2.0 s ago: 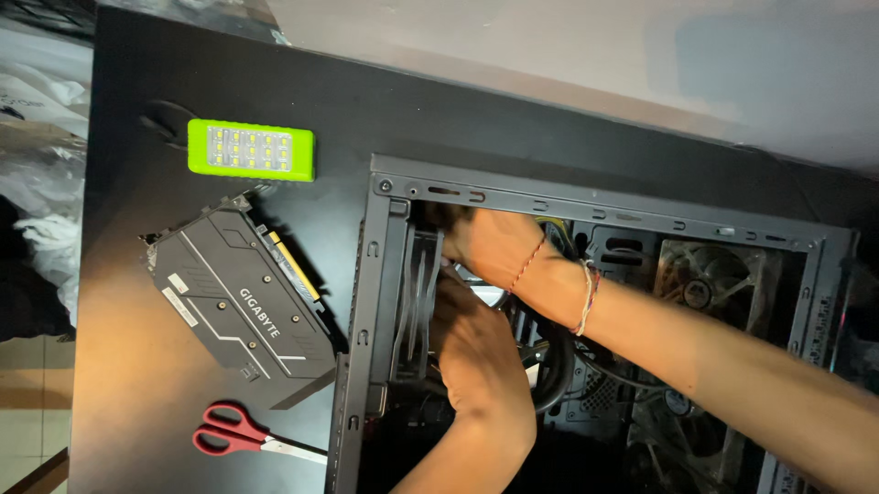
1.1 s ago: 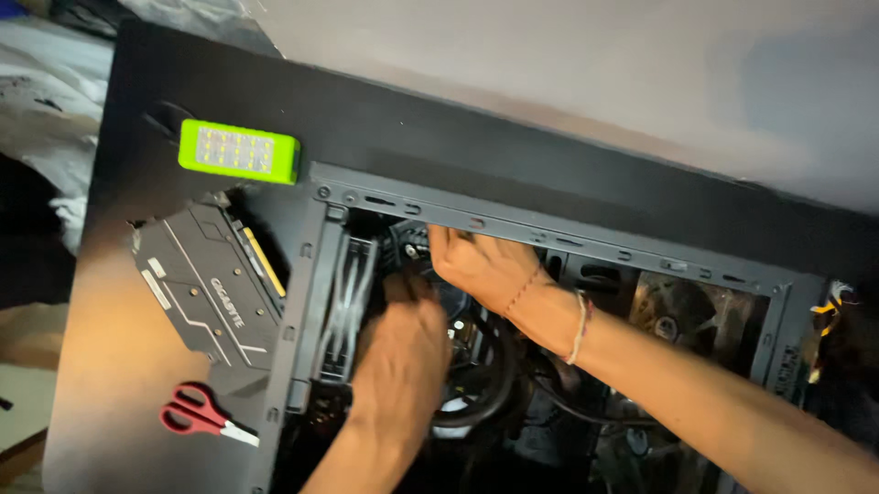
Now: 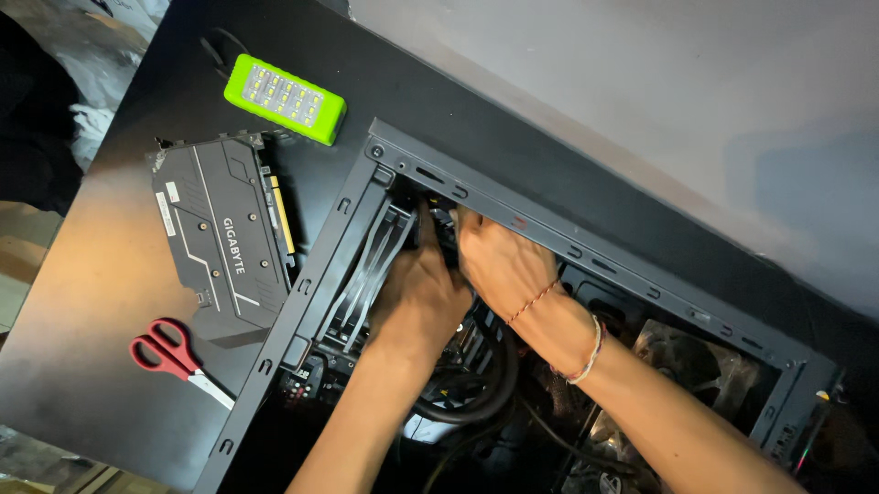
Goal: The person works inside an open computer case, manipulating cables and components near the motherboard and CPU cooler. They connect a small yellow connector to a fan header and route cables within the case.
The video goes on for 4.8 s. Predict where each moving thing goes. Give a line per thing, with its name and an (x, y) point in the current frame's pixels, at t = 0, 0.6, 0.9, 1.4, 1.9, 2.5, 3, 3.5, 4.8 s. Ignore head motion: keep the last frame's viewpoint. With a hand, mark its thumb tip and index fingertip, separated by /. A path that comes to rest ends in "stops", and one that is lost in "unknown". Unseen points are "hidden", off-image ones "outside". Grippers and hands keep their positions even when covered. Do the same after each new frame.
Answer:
left hand: (461, 284)/(427, 209) (451, 252)/(425, 218) (443, 235)/(424, 218) (459, 316)/(456, 326) (476, 299)/(422, 224) (434, 277)/(424, 229) (444, 266)/(420, 256) (442, 267)/(424, 229) (432, 274)/(427, 275)
right hand: (483, 242)/(480, 241) (488, 249)/(479, 244) (487, 231)/(482, 233) (495, 247)/(486, 255) (493, 240)/(485, 242) (490, 229)/(478, 233) stops

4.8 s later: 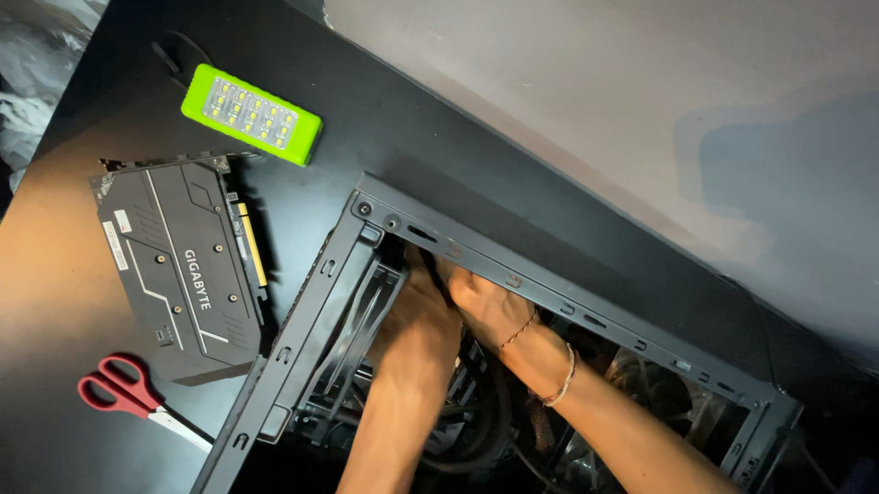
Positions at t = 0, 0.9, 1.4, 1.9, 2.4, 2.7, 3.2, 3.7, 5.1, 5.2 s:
yellow and black power cable with connector: (433, 272) hidden hidden hidden hidden hidden hidden hidden (516, 351) (514, 348)
left hand: (412, 307)/(407, 307) (419, 310)/(428, 313) (419, 321)/(419, 310) (425, 327)/(435, 321) (426, 333)/(434, 350) (420, 344)/(432, 356) (414, 322)/(415, 317) (458, 315)/(425, 260) (407, 278)/(415, 283) (409, 282)/(419, 291)
right hand: (461, 265)/(459, 258) (444, 261)/(424, 235) (445, 275)/(438, 260) (434, 255)/(438, 262) (442, 261)/(440, 262) (446, 272)/(448, 278) (449, 260)/(446, 261) (503, 337)/(454, 269) (525, 323)/(524, 327) (524, 330)/(516, 330)

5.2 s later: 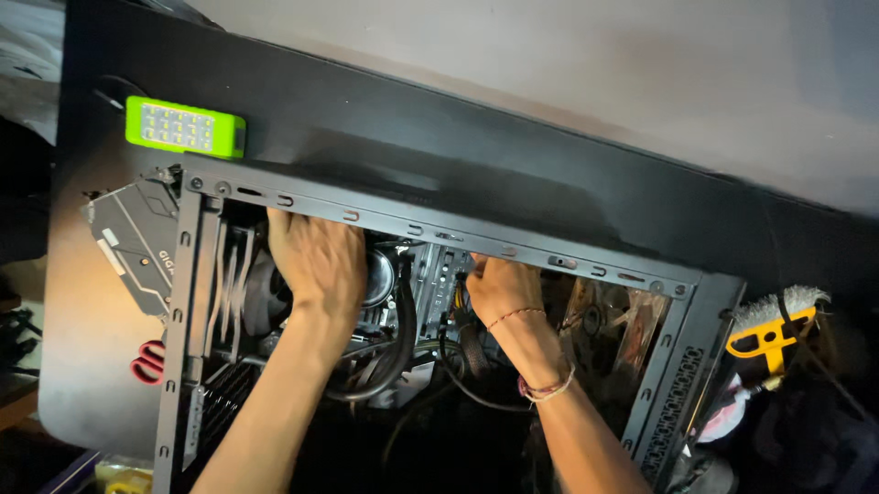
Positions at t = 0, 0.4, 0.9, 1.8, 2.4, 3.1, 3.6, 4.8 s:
yellow and black power cable with connector: (460, 295) (466, 300) (461, 296) hidden hidden (408, 251) (400, 247) (414, 247)
left hand: (330, 248)/(345, 255) (339, 249)/(348, 249) (346, 246)/(344, 247) (334, 226)/(343, 238) (347, 228)/(355, 236) (381, 235)/(359, 232) (358, 271)/(336, 239) (332, 246)/(340, 257)
right hand: (478, 278)/(479, 279) (481, 278)/(487, 284) (488, 276)/(486, 269) (466, 267)/(472, 264) (466, 265)/(474, 256) (463, 269)/(464, 273) (446, 271)/(452, 264) (446, 277)/(450, 269)

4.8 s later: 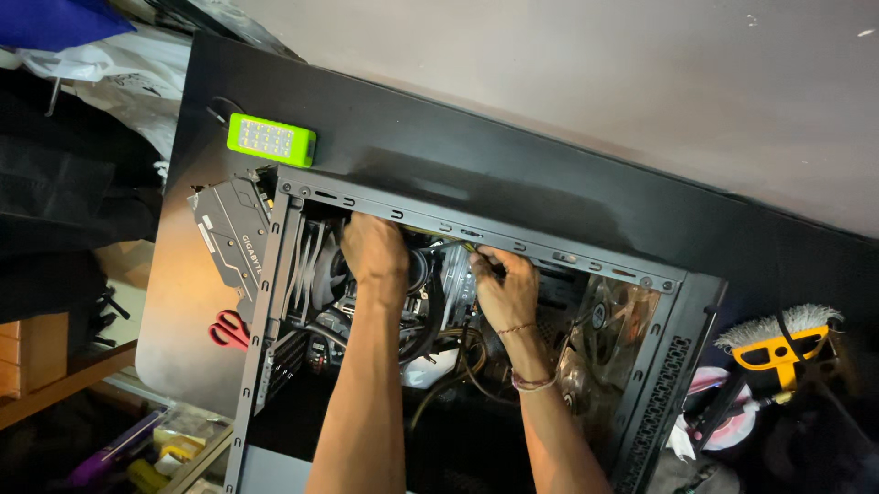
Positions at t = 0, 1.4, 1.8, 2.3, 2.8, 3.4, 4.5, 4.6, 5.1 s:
yellow and black power cable with connector: (446, 242) (450, 246) (439, 236) (400, 255) (406, 233) (395, 247) (418, 226) (417, 226) (427, 231)
left hand: (378, 237)/(384, 247) (380, 238)/(382, 243) (380, 242)/(385, 245) (385, 234)/(381, 238) (397, 230)/(387, 227) (386, 237)/(377, 224) (394, 239)/(398, 242) (396, 240)/(399, 242) (389, 236)/(398, 243)
right hand: (472, 268)/(476, 262) (479, 265)/(476, 262) (474, 264)/(469, 266) (413, 271)/(410, 250) (416, 253)/(419, 255) (409, 273)/(412, 270) (440, 258)/(437, 230) stops

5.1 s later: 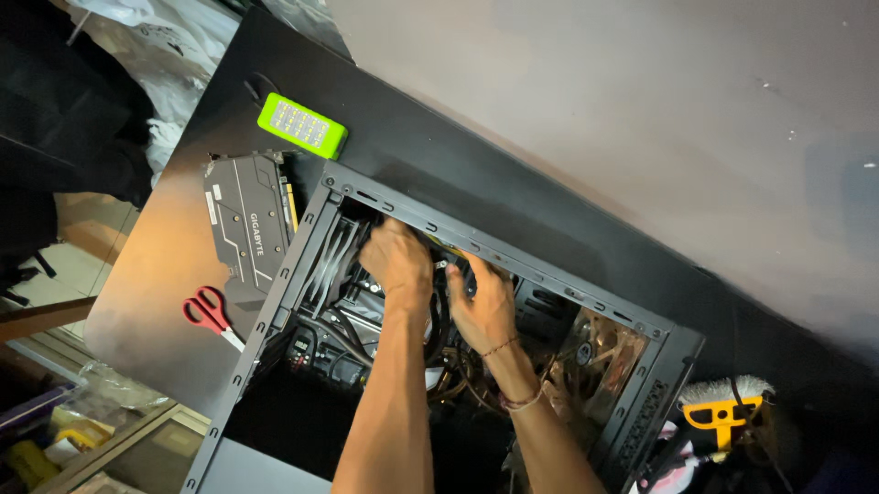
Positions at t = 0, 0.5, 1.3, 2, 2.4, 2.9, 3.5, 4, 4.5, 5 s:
yellow and black power cable with connector: (442, 247) (441, 248) (412, 234) (422, 244) (427, 247) (414, 246) hidden hidden hidden hidden
left hand: (400, 245)/(405, 253) (400, 245)/(404, 254) (421, 255)/(396, 231) (394, 253)/(394, 235) (396, 254)/(397, 250) (403, 263)/(400, 245) (409, 272)/(398, 236) (405, 303)/(414, 260) (392, 258)/(394, 232) (409, 318)/(410, 333)
right hand: (455, 275)/(458, 248) (451, 275)/(454, 248) (422, 251)/(416, 246) (454, 267)/(440, 250) (453, 275)/(440, 249) (422, 269)/(416, 257) (419, 272)/(420, 264) (424, 271)/(434, 251) (436, 260)/(438, 240) (432, 272)/(427, 244)

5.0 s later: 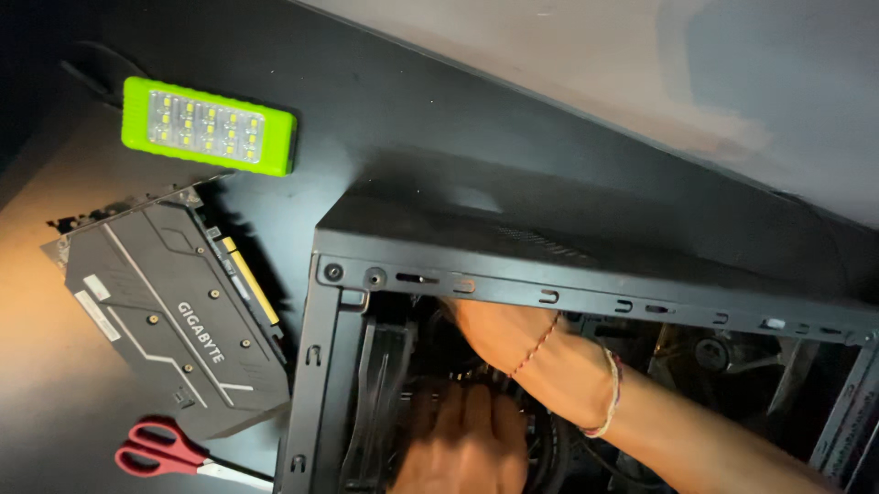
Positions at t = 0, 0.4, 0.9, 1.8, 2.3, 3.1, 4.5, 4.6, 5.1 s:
yellow and black power cable with connector: hidden hidden hidden hidden hidden (498, 314) (554, 398) stops
left hand: (492, 415)/(496, 434) (524, 417)/(491, 432) (525, 428)/(491, 423) (521, 434)/(488, 425) (521, 428)/(488, 423) (501, 396)/(474, 381) (535, 401)/(546, 398) (526, 394)/(540, 405) (528, 390)/(541, 393)
right hand: (473, 305)/(451, 264) (454, 301)/(469, 282) (485, 299)/(477, 305) (489, 290)/(476, 273) (484, 294)/(461, 303) (484, 345)/(506, 309) (577, 415)/(564, 392) (578, 420)/(557, 361) (562, 431)/(545, 378)

